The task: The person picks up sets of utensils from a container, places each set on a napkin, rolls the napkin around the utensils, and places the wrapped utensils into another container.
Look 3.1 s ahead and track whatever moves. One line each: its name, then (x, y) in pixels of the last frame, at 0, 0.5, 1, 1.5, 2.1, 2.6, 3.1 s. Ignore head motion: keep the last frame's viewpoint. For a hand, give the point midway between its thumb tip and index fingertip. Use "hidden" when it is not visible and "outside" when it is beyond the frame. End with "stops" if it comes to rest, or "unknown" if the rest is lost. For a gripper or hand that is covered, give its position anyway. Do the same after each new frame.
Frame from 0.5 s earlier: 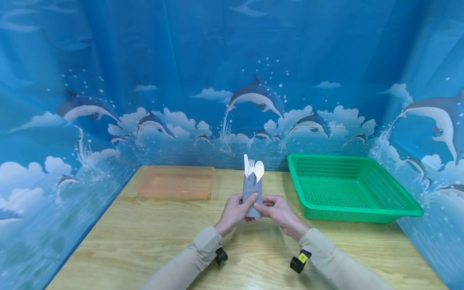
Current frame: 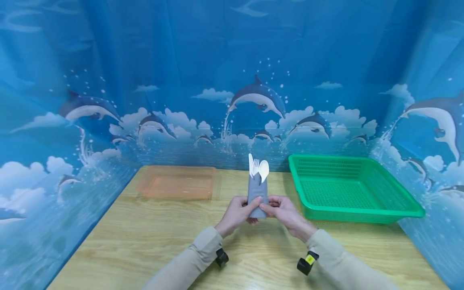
gray napkin bundle with white utensils: (257, 188) (280, 178) (307, 172) (313, 177) (312, 190) (311, 195) hidden
left hand: (261, 204) (265, 206) (255, 210) (244, 210) (235, 210) (237, 209) unknown
right hand: (260, 203) (281, 193) (309, 185) (317, 188) (321, 201) (318, 202) unknown

